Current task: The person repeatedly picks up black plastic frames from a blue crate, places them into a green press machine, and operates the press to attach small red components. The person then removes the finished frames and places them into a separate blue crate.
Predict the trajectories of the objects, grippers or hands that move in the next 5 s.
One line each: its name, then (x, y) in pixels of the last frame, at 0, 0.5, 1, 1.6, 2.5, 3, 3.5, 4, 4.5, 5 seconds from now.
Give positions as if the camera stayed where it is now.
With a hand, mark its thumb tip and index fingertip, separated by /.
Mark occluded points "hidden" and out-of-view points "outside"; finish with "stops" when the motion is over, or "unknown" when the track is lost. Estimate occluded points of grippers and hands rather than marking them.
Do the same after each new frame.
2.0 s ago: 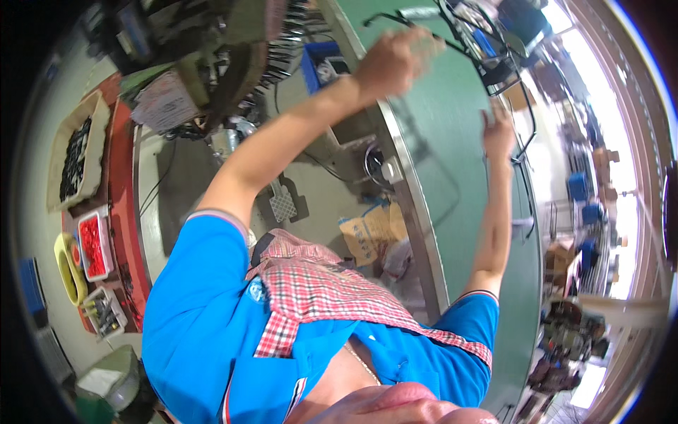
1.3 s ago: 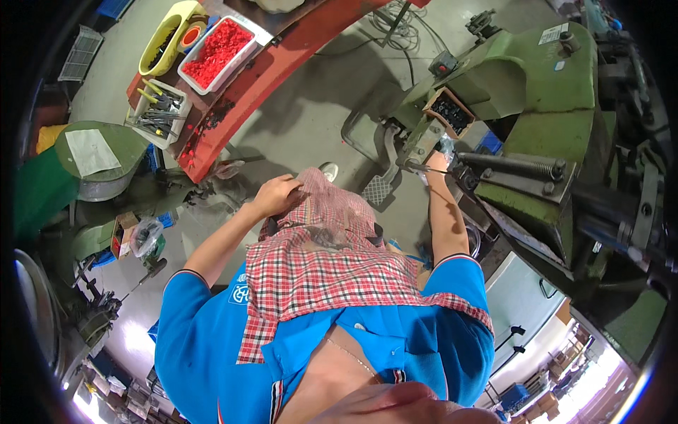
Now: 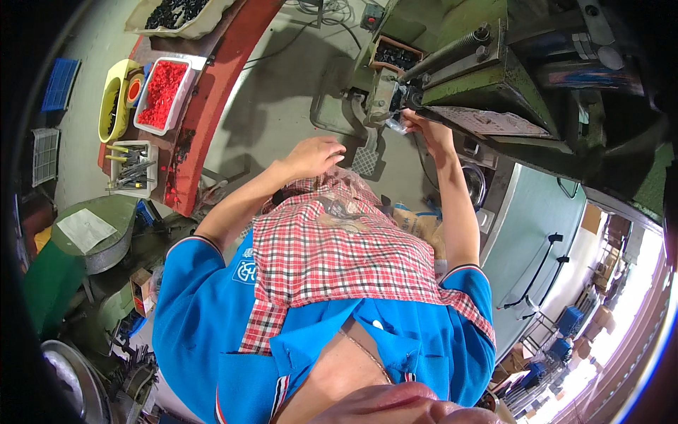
black U-shaped handle with plastic end brackets: (538, 276) (538, 276) (550, 262) (526, 277) (245, 374) (243, 382) (237, 361) (227, 388) (214, 413) (188, 390)
black tubular base frame with crossbars: hidden hidden hidden hidden hidden hidden (270, 373) (251, 407) (227, 377) (207, 352)
left hand: (341, 158)/(342, 150) (410, 169)/(409, 164) (385, 212)/(377, 210) (236, 252)/(233, 253) (163, 318)/(165, 316) (182, 319)/(179, 318) (274, 380)/(271, 382) (250, 405)/(248, 407) (226, 381)/(222, 379) (200, 346)/(199, 343)
right hand: (406, 111)/(404, 114) (419, 166)/(408, 174) (534, 246)/(537, 253) (529, 292)/(534, 286) (264, 288)/(262, 276) (251, 320)/(250, 312) (238, 322)/(241, 318) (226, 341)/(227, 334) (221, 353)/(219, 346) (200, 336)/(189, 331)

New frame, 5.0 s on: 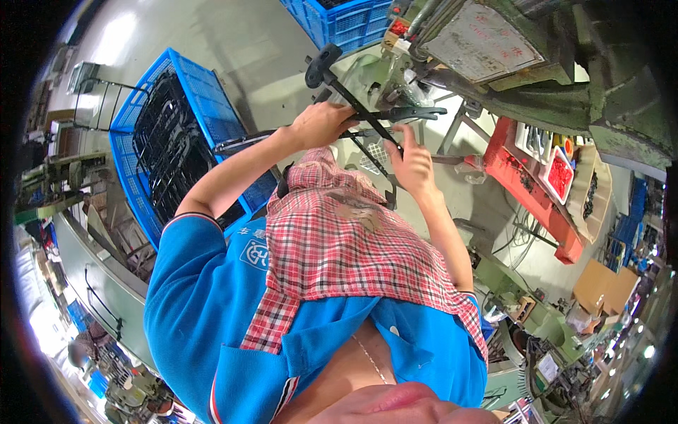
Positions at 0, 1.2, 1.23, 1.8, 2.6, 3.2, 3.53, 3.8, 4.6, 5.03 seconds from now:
black U-shaped handle with plastic end brackets: (371, 122) (395, 103) (396, 104) (399, 97) (400, 113) (399, 118) (398, 114) (397, 115) (407, 113) (412, 113)
black tubular base frame with crossbars: (328, 127) (341, 94) (342, 94) (343, 90) (373, 101) (355, 96) (352, 90) (350, 90) (351, 95) (352, 89)
left hand: (353, 125)/(351, 119) (385, 107)/(386, 102) (386, 105)/(387, 100) (390, 96)/(388, 92) (437, 61)/(440, 61) (408, 82)/(409, 73) (419, 96)/(398, 88) (416, 99)/(402, 89) (397, 89)/(397, 75) (402, 88)/(406, 74)
right hand: (386, 143)/(397, 126) (411, 132)/(427, 103) (412, 132)/(429, 104) (415, 123)/(426, 99) (413, 133)/(424, 105) (406, 128)/(421, 102) (405, 123)/(421, 100) (405, 124)/(421, 100) (419, 134)/(420, 135) (422, 137)/(421, 135)

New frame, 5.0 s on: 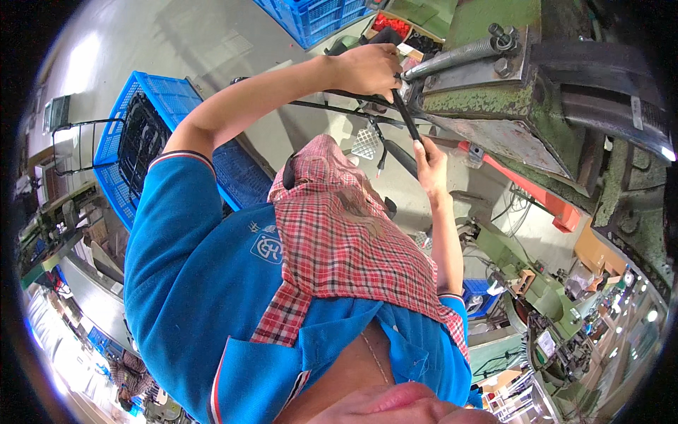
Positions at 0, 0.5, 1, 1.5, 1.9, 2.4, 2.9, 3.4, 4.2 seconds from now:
black tubular base frame with crossbars: (337, 102) (342, 93) (342, 97) (332, 101) (325, 110) (322, 110) (324, 109) stops
left hand: (392, 99)/(394, 81) (337, 79)/(339, 61) (317, 89)/(325, 83) (320, 101)/(324, 96) (381, 29)/(381, 26) (400, 64)/(404, 56) (397, 108)/(399, 97) (328, 115)/(329, 104) (328, 111)/(327, 103)
right hand: (416, 143)/(414, 138) (411, 142)/(411, 141) (410, 142)/(413, 147) (411, 142)/(413, 148) (416, 149)/(420, 160) (411, 148)/(413, 149) (413, 144)/(416, 141) (413, 144)/(414, 144) (414, 143)/(415, 147)

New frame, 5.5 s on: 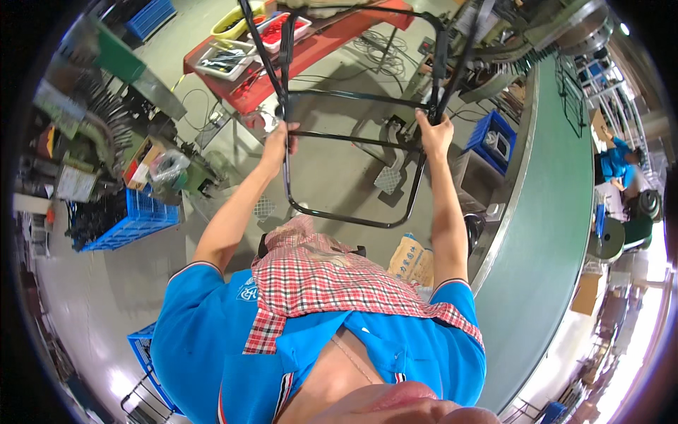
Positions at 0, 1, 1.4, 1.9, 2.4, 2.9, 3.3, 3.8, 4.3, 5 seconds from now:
black U-shaped handle with plastic end brackets: (366, 32) (443, 91) (438, 96) (436, 93) (436, 92) (438, 86) (437, 93) (444, 93) (445, 105) (446, 92)
black tubular base frame with crossbars: (355, 143) (392, 98) (388, 110) (391, 122) (391, 116) (374, 92) (372, 88) (378, 79) (376, 88) (390, 92)
left hand: (284, 123)/(297, 128) (427, 75)/(426, 71) (419, 83)/(422, 81) (441, 87)/(443, 88) (441, 86)/(443, 87) (439, 83)/(441, 79) (415, 91)/(432, 83) (423, 77)/(442, 80) (418, 78)/(435, 82) (403, 71)/(406, 65)
right hand: (419, 111)/(429, 114) (446, 103)/(456, 101) (436, 110)/(446, 110) (435, 115)/(443, 112) (436, 112)/(443, 106) (436, 103)/(442, 102) (435, 100)/(442, 95) (442, 88)/(444, 82) (449, 90)/(444, 89) (458, 113)/(464, 109)

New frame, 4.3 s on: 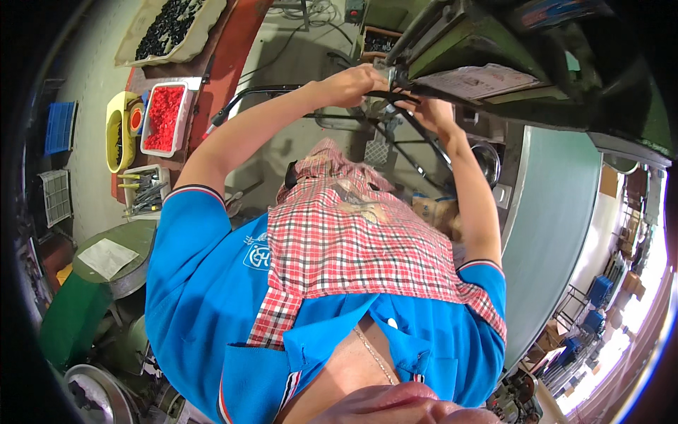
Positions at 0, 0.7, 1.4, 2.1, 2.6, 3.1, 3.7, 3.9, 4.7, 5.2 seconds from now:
black U-shaped handle with plastic end brackets: (415, 136) (410, 130) (422, 130) (454, 237) (596, 280) (565, 154) stops
black tubular base frame with crossbars: (312, 101) (328, 99) (338, 101) (379, 179) (606, 203) (559, 190) stops
left hand: (362, 92)/(388, 88) (335, 97)/(336, 81) (328, 98)/(330, 89) (358, 184)/(358, 171) (589, 205)/(605, 209) (310, 174)/(313, 161) (301, 178)/(301, 169) (317, 166)/(318, 154) (398, 123)/(394, 117) (356, 135)/(350, 134)
right hand: (412, 85)/(403, 80) (435, 131)/(443, 119) (433, 145)/(439, 141) (441, 248)/(449, 241) (575, 274)/(582, 276) (412, 105)/(413, 101) (406, 98)/(406, 95) (403, 97)/(404, 96) (403, 117)/(399, 125) (397, 103)/(398, 102)

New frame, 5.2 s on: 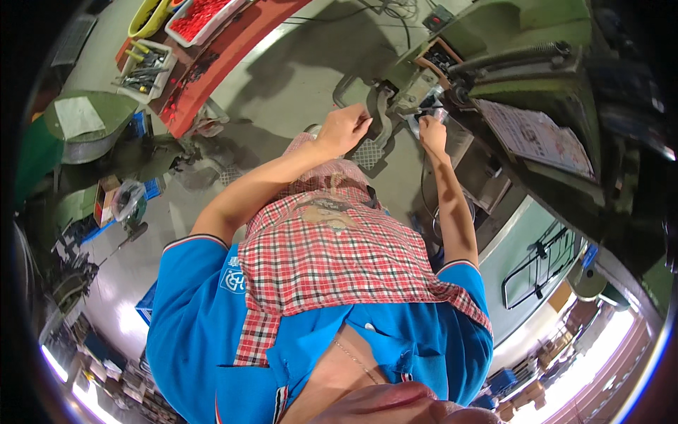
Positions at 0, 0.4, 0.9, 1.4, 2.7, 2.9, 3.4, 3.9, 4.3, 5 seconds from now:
black U-shaped handle with plastic end brackets: (378, 412) (378, 412) (378, 412) (378, 412) (378, 412) (393, 382) (369, 386) (219, 293) (200, 290) (151, 311)
black tubular base frame with crossbars: hidden hidden hidden hidden hidden hidden hidden (227, 309) (220, 319) (164, 356)
left hand: (368, 123)/(363, 119) (311, 145)/(307, 145) (320, 149)/(315, 147) (290, 138)/(291, 135) (143, 213)/(142, 214) (192, 224)/(186, 215) (253, 274)/(251, 269) (233, 312)/(230, 312) (223, 322)/(224, 324) (167, 361)/(171, 365)
right hand: (420, 119)/(421, 119) (421, 119)/(422, 115) (420, 116)/(425, 115) (446, 105)/(439, 99) (412, 317)/(422, 322) (396, 351)/(396, 360) (426, 372)/(433, 367) (232, 302)/(237, 291) (197, 281)/(204, 274) (167, 272)/(169, 267)

